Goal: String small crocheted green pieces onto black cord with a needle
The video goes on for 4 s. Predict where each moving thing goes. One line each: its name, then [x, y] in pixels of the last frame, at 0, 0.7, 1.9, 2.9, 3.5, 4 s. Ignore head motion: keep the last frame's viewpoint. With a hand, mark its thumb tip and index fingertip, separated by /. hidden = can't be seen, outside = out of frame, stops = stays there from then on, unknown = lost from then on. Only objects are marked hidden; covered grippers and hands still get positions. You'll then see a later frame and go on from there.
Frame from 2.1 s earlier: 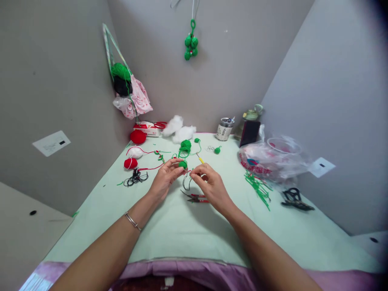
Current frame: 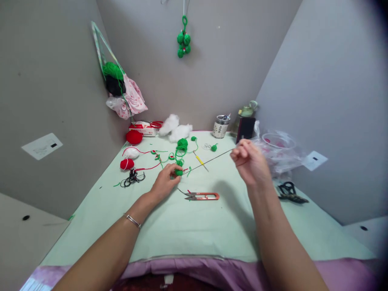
needle with black cord: [209, 160] [192, 174] [186, 180] [188, 177] [187, 179] [187, 181]
left hand: [181, 178]/[183, 171] [184, 170]/[183, 164] [186, 172]/[185, 167] [180, 167]/[183, 163] [183, 169]/[184, 166] [188, 174]/[183, 171]
right hand: [243, 141]/[245, 147] [200, 166]/[193, 166] [187, 175]/[186, 180] [195, 171]/[188, 166] [189, 172]/[187, 173] [190, 175]/[188, 176]

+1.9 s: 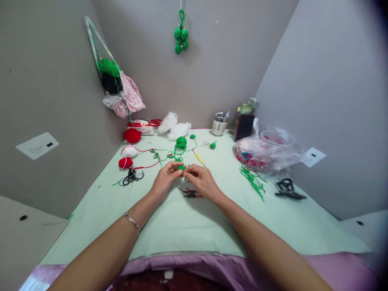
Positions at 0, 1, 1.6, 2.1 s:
left hand: [185, 170]/[183, 165] [178, 165]/[181, 161] [182, 167]/[182, 164] [186, 172]/[181, 169]
right hand: [185, 173]/[184, 178] [193, 168]/[187, 163] [187, 170]/[186, 171] [188, 173]/[187, 174]

